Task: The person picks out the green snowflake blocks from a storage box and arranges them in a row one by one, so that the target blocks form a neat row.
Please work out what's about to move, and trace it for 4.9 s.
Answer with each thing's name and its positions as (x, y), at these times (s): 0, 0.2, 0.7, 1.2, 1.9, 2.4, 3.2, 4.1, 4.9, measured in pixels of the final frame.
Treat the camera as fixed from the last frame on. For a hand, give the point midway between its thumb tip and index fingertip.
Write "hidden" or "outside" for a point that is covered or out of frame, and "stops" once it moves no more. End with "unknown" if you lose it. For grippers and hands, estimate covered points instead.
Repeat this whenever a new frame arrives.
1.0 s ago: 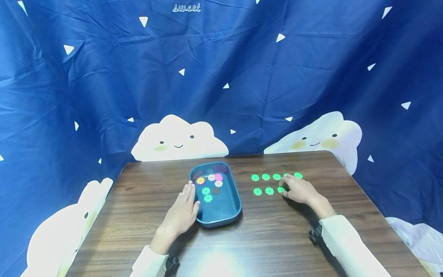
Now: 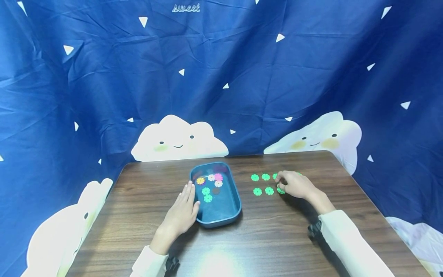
right hand: (282, 183) (278, 180) (261, 174) (242, 172) (217, 175) (209, 181) (208, 189) stops

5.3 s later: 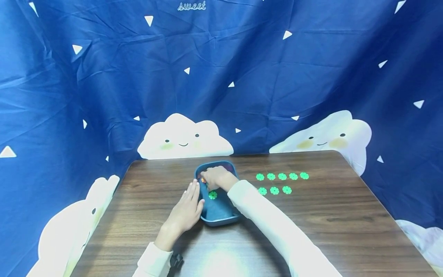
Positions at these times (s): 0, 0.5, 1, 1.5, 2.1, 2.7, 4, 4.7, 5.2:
green snowflake block: hidden (210, 179) (229, 171) (254, 173) (283, 176) (296, 182) (298, 189) stops
right hand: (209, 182) (214, 179) (232, 173) (258, 173) (285, 177) (300, 183) (302, 189) (298, 182) (278, 176)

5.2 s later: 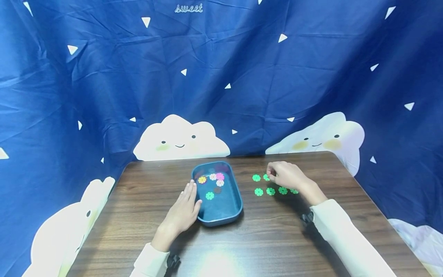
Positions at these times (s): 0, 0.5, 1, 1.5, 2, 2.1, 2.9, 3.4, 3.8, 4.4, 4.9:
green snowflake block: (210, 196) (210, 196) (210, 196) (210, 196) (210, 196) (210, 196) (209, 195) (208, 194) (207, 193) (206, 191) (206, 188)
right hand: (275, 176) (251, 172) (230, 171) (213, 176) (209, 183) (209, 185) (214, 195) (213, 193) (212, 192) (210, 191) (211, 189)

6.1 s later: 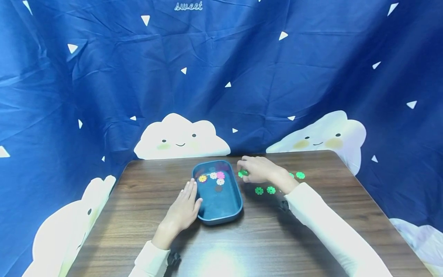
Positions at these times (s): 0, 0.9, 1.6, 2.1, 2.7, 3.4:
green snowflake block: (243, 174) (281, 172) (302, 179) (305, 186) stops
right hand: (246, 175) (285, 173) (306, 180) (309, 187) stops

